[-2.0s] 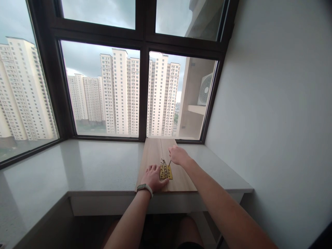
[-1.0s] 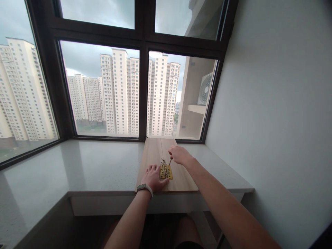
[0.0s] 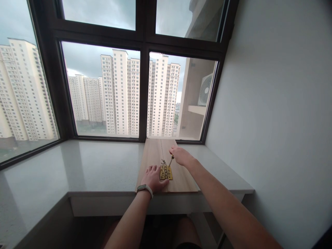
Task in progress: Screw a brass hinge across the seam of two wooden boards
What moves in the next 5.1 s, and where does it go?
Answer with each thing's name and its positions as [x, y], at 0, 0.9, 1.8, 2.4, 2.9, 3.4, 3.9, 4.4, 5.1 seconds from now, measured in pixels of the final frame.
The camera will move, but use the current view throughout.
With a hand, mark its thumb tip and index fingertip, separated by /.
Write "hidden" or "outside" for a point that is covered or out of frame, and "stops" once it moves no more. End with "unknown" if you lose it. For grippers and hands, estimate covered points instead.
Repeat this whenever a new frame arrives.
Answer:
right hand: [176, 155]/[172, 155] [170, 156]/[172, 156] [170, 150]/[168, 148] stops

